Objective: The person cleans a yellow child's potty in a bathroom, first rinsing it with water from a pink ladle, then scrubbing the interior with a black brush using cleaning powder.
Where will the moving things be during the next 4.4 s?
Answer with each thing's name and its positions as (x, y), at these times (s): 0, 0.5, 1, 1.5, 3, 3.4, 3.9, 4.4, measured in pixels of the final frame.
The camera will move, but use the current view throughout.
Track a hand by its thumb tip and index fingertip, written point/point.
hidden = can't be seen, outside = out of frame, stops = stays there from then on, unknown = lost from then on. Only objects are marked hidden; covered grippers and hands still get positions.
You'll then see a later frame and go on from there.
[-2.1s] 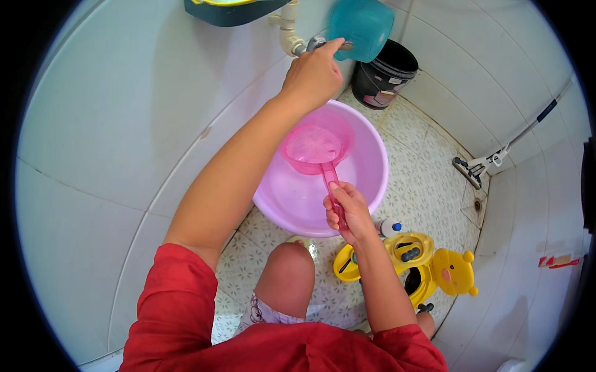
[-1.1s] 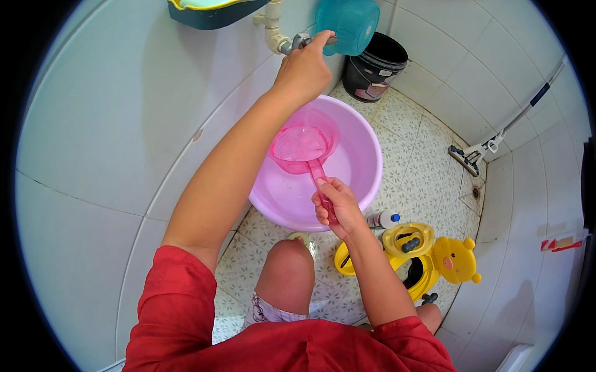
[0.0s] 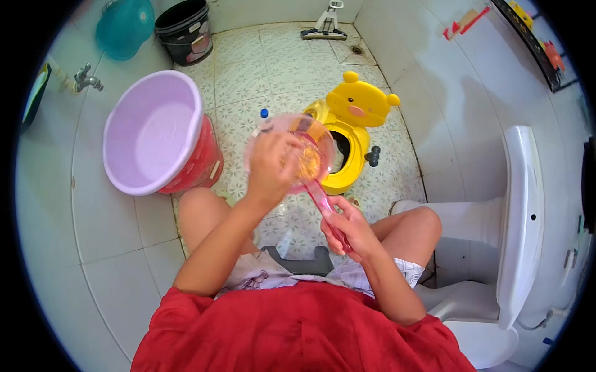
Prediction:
pink translucent ladle: (300, 161) (341, 183) (332, 165) (363, 186) (382, 137) (395, 130) (413, 118) (413, 106)
yellow animal-face potty lid: (360, 102) (360, 102) (360, 102) (360, 102) (360, 102) (360, 102) (361, 101) (351, 115)
left hand: (295, 151)/(294, 146) (342, 202)/(342, 198) (336, 188)/(336, 181) (369, 207)/(366, 195) (386, 154)/(387, 150) (384, 131)/(387, 124) (371, 104)/(373, 96) (357, 113)/(353, 123)
right hand: (323, 211)/(320, 203) (348, 218)/(351, 216) (337, 200)/(340, 198) (362, 217)/(368, 216) (384, 161)/(381, 157) (402, 159)/(397, 156) (413, 156)/(408, 149) (417, 151)/(417, 144)

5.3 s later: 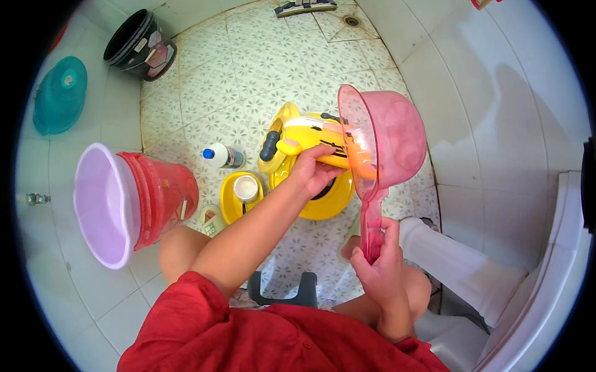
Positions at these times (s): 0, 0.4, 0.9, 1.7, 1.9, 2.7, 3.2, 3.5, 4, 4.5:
pink translucent ladle: (380, 144) (368, 142) (371, 136) (360, 136) (346, 133) (104, 207) (117, 218) stops
yellow animal-face potty lid: (321, 147) (320, 146) (326, 132) (340, 108) stops
jar of cleaning powder: (246, 189) (246, 189) (246, 189) (246, 189) (246, 189) (246, 189) (247, 188) (248, 187) (259, 195) (296, 251)
clear round jar lid: (245, 187) (245, 187) (245, 187) (245, 187) (245, 187) (245, 187) (245, 186) (245, 185) (259, 192) (293, 238)
left hand: (331, 145)/(336, 140) (331, 145)/(337, 140) (329, 121)/(345, 124) (309, 175)/(314, 167) (310, 177)/(320, 179) (106, 232)/(105, 216) (124, 257)/(116, 239) (246, 205)/(247, 193) (251, 205)/(261, 178) (301, 279)/(309, 249)
right hand: (355, 249)/(371, 223) (357, 245)/(371, 218) (360, 238)/(372, 214) (340, 236)/(353, 212) (323, 237)/(339, 210) (105, 246)/(115, 220) (189, 206)/(191, 193) (257, 192)/(264, 175) (252, 212)/(269, 183) (281, 276)/(298, 230)

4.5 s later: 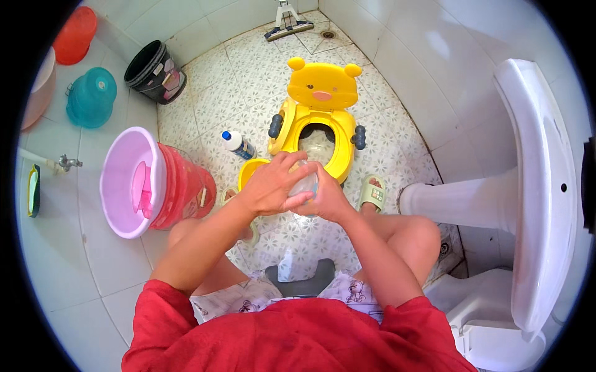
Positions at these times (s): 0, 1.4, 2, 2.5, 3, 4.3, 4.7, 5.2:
jar of cleaning powder: (304, 184) (339, 192) (338, 191) (344, 188) (351, 153) (305, 130) (302, 153) (312, 178)
clear round jar lid: (302, 179) (321, 180) (317, 186) (321, 187) (329, 167) hidden (284, 179) (281, 180)
left hand: (310, 195)/(313, 165) (322, 193)/(317, 159) (327, 191)/(315, 170) (331, 193)/(319, 173) (337, 174)/(323, 153) (290, 179)/(291, 152) (273, 191)/(287, 173) (271, 191)/(285, 171)
right hand: (294, 207)/(304, 163) (326, 200)/(350, 186) (325, 194)/(350, 189) (330, 191)/(354, 188) (337, 155)/(362, 153) (302, 142)/(317, 122) (302, 166)/(312, 142) (316, 191)/(320, 163)

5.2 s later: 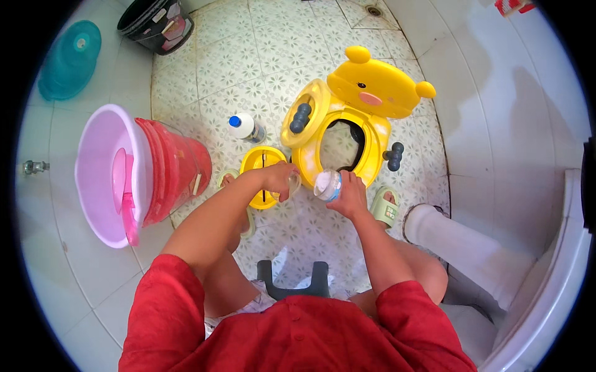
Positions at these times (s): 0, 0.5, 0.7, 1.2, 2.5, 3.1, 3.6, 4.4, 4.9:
jar of cleaning powder: (329, 186) (340, 198) (323, 202) (304, 211) (239, 166) (234, 157) (219, 140) stops
clear round jar lid: (293, 184) (305, 179) (312, 192) (305, 210) (234, 163) (224, 149) (218, 139) stops
black toothbrush: (264, 178) (264, 178) (264, 178) (264, 178) (264, 178) (267, 173) (282, 188) (273, 144) (286, 164)
white bottle with blue cap: (247, 128) (247, 128) (247, 128) (247, 128) (247, 128) (247, 128) (248, 126) (237, 95) (237, 94)
yellow oval potty bowl: (263, 176) (263, 176) (263, 176) (263, 176) (263, 176) (263, 176) (263, 176) (255, 140) (256, 137)
left hand: (282, 199)/(299, 174) (298, 196)/(314, 162) (299, 208)/(319, 169) (303, 231)/(303, 185) (234, 179)/(236, 143) (241, 167)/(233, 140) (244, 140)/(236, 108) (230, 96)/(226, 81) (238, 120)/(235, 115)
right hand: (330, 202)/(341, 172) (335, 211)/(351, 183) (314, 216)/(331, 184) (295, 226)/(309, 188) (280, 196)/(281, 193) (263, 185)/(268, 187) (282, 196)/(289, 200) (273, 154)/(277, 158) (283, 176)/(288, 181)

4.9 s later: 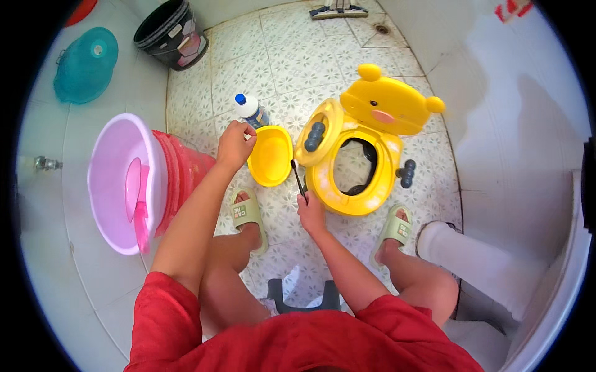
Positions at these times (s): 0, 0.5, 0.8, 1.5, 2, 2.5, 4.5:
black toothbrush: (299, 182) (304, 196) (309, 196) (326, 202) (331, 206) (336, 171) (288, 172)
pale yellow potty seat ring: (319, 132) (319, 132) (319, 132) (319, 132) (319, 132) (320, 133) (268, 137)
left hand: (253, 137)/(250, 132) (298, 219)/(291, 201) (293, 196)/(284, 175) (301, 198)/(292, 180) (289, 211)/(287, 207) (304, 173)/(302, 168) (260, 159)/(250, 156)
right hand: (296, 194)/(301, 199) (307, 210)/(305, 205) (314, 209)/(310, 208) (333, 204)/(322, 213) (335, 205)/(326, 211) (346, 176)/(350, 178) (292, 173)/(292, 182)

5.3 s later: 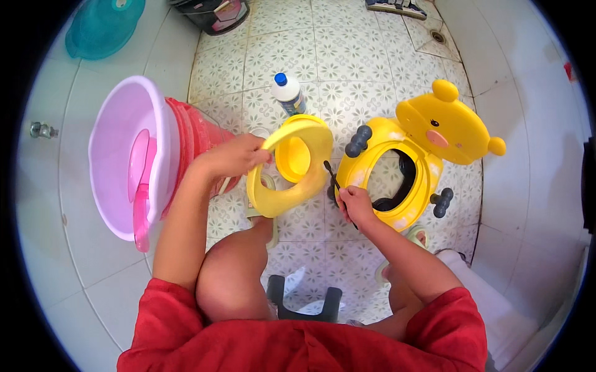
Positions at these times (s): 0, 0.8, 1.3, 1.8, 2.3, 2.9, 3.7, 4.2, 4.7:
black toothbrush: (337, 186) (354, 167) (341, 159) (348, 179) (365, 180) (360, 185) (359, 192) (358, 182) (356, 193)
pale yellow potty seat ring: (291, 167) (285, 73) (339, 95) (327, 115) stops
left hand: (268, 155)/(266, 158) (263, 104)/(274, 104) (319, 109)/(317, 109) (311, 141)/(304, 152) (342, 182)/(344, 180) (343, 200)/(346, 192) (359, 272)/(364, 255) (356, 212)/(357, 209) (365, 199)/(367, 188)
right hand: (340, 186)/(338, 199) (356, 158)/(347, 170) (342, 162)/(336, 172) (353, 192)/(352, 195) (376, 190)/(378, 192) (374, 192)/(377, 192) (375, 189)/(376, 190) (374, 189)/(373, 189) (373, 202)/(373, 194)

